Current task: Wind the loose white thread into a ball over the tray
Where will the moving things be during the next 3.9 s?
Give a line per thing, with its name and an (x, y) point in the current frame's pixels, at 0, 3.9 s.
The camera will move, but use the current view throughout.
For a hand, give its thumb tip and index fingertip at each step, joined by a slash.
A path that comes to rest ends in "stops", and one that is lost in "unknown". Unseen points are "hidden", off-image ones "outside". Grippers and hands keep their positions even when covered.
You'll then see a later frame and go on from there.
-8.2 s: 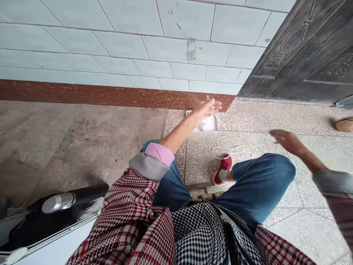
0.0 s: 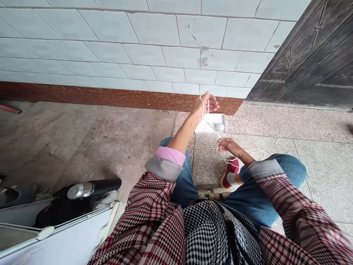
loose white thread: (211, 127) (223, 110)
left hand: (213, 89)/(218, 100) (211, 104)/(213, 100)

